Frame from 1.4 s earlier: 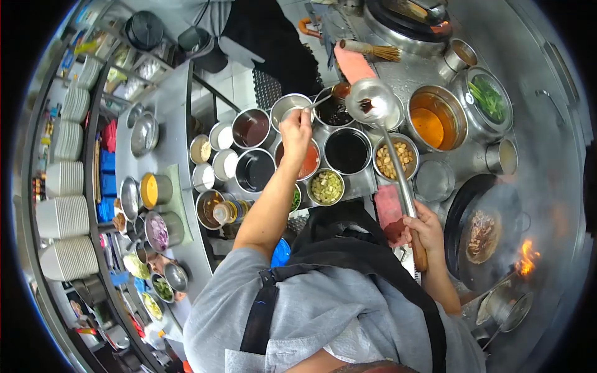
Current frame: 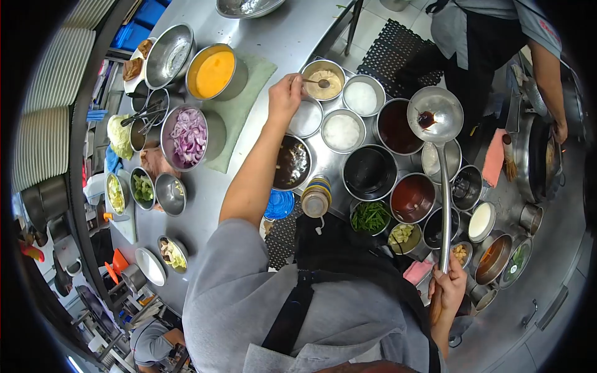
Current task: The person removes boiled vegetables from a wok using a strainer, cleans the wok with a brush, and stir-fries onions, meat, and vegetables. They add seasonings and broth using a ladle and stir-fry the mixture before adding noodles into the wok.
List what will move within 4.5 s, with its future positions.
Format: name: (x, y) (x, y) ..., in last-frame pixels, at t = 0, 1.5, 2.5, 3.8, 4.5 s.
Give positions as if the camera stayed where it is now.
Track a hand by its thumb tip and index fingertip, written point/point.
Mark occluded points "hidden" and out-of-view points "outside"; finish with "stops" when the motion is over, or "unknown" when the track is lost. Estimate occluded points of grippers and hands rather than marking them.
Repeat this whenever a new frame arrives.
long steel ladle with wooden handle: (444, 177) (435, 179) (421, 182) (421, 188) (455, 330)
small metal seasoning spoon: (313, 82) (363, 93) (339, 119) (338, 127) hidden
left hand: (298, 78)/(300, 79) (355, 88)/(357, 90) (324, 108)/(329, 110) (312, 114)/(318, 118) (258, 122)/(253, 128)
right hand: (439, 272)/(444, 248) (431, 264)/(438, 239) (423, 270)/(430, 243) (418, 276)/(426, 247) (408, 364)/(420, 352)

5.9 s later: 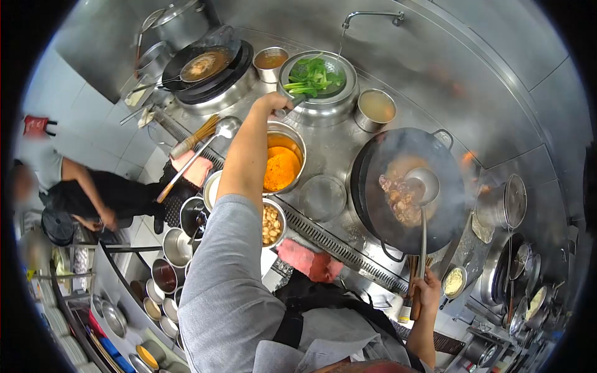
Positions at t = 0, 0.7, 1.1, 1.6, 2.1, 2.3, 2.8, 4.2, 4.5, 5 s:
long steel ladle with wooden handle: (424, 224) (422, 224) (422, 227) (422, 231) (423, 232) (425, 235) (435, 245) (444, 263) (451, 254) (430, 241)
perforated steel strainer with long handle: (313, 82) (313, 82) (314, 79) (320, 81) (321, 85) (320, 88) (336, 130) (322, 209) stops
bunch of leafy green vegetables: (313, 77) (313, 78) (318, 77) (326, 78) (325, 80) (324, 83) (345, 117) (326, 197) stops
left hand: (293, 107)/(288, 109) (293, 100)/(290, 98) (290, 100)/(289, 98) (303, 104)/(302, 103) (306, 110)/(304, 110) (306, 118)/(305, 120) (335, 190)/(336, 193) (261, 294)/(265, 291) (282, 320)/(282, 318) (295, 342)/(297, 343)
right hand: (417, 280)/(420, 267) (410, 277)/(413, 265) (411, 279)/(414, 267) (410, 283)/(414, 269) (412, 284)/(415, 269) (415, 284)/(417, 270) (432, 288)/(430, 280) (450, 313)/(453, 296) (454, 300)/(459, 283) (438, 274)/(435, 262)

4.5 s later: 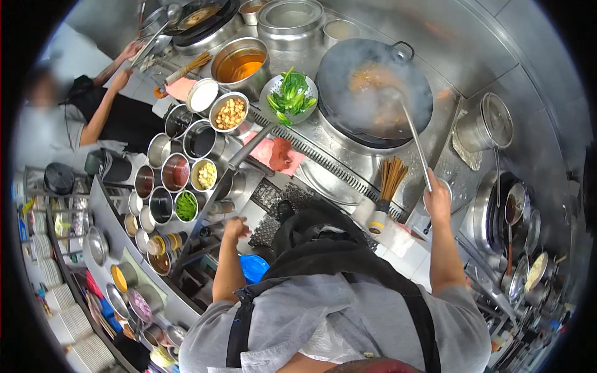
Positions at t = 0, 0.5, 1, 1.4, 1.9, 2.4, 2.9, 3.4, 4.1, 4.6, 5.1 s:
long steel ladle with wooden handle: (414, 132) (389, 122) stops
perforated steel strainer with long handle: (286, 103) (286, 103) (286, 103) (290, 100) (290, 95) hidden hidden hidden (197, 307) outside outside
bunch of leafy green vegetables: (291, 96) (291, 96) (291, 96) (288, 94) (284, 94) (266, 117) (238, 156) (196, 227) (193, 335) outside outside
left hand: (243, 219)/(246, 220) (258, 253)/(262, 256) (236, 167)/(235, 160) (224, 230)/(222, 225) (288, 299)/(286, 297) outside unknown
right hand: (430, 194)/(432, 170) (401, 151)/(397, 143) (252, 150)/(252, 157) (281, 131)/(282, 135) (282, 131)/(283, 133) (248, 213)/(251, 215) (219, 291)/(222, 291) (230, 299)/(233, 299) (261, 370)/(254, 353) outside outside

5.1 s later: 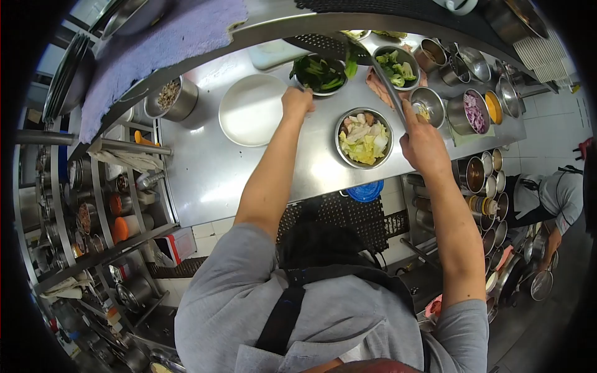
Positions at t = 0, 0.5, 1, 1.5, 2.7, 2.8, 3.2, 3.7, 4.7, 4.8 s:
long steel ladle with wooden handle: (404, 367) (404, 367) (404, 367) (404, 367) (404, 367) (404, 367) (404, 367) (407, 367) outside outside
perforated steel strainer with long handle: (338, 48) (375, 45) (468, 223) (453, 325) (448, 320) stops
round steel bowl: hidden hidden hidden outside outside outside outside (457, 341) (465, 342) (470, 345)
portion of yellow noodles: hidden hidden hidden outside outside (346, 372) (383, 359) (450, 328) (446, 317) (446, 317)
left hand: (313, 86)/(309, 85) (326, 53)/(320, 56) (315, 118)/(305, 120) (335, 164)/(323, 162) (397, 358)/(397, 358) (397, 357)/(397, 356) (397, 353)/(397, 350) (459, 323)/(460, 322) (466, 330)/(466, 330) (470, 332)/(471, 332)
right hand: (410, 138)/(408, 101) (436, 150)/(440, 116) (436, 299)/(441, 288) (457, 316)/(456, 315) (332, 370)/(332, 366) (334, 370)/(332, 367) (369, 362)/(367, 360) outside outside outside

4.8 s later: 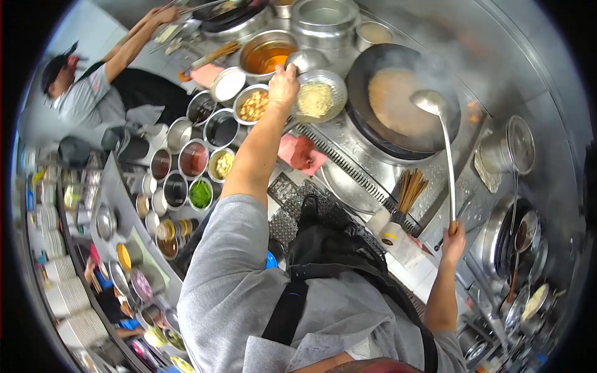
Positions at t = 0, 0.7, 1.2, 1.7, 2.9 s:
long steel ladle with wooden handle: (449, 154) (443, 115) (453, 154) (426, 163) (427, 150)
perforated steel strainer with long handle: (317, 98) (317, 98) (317, 98) (314, 99) (354, 72)
round steel bowl: (307, 62) (195, 302) (198, 329) hidden hidden
portion of yellow noodles: (314, 99) (314, 99) (314, 99) (314, 99) (349, 79)
left hand: (292, 77)/(291, 73) (210, 309)/(208, 310) (209, 310)/(214, 304) (251, 144)/(259, 148) (307, 149)/(310, 136)
right hand: (453, 228)/(459, 219) (430, 193)/(433, 198) (434, 212)/(435, 217) (429, 238)/(436, 230) (432, 215)/(440, 201)

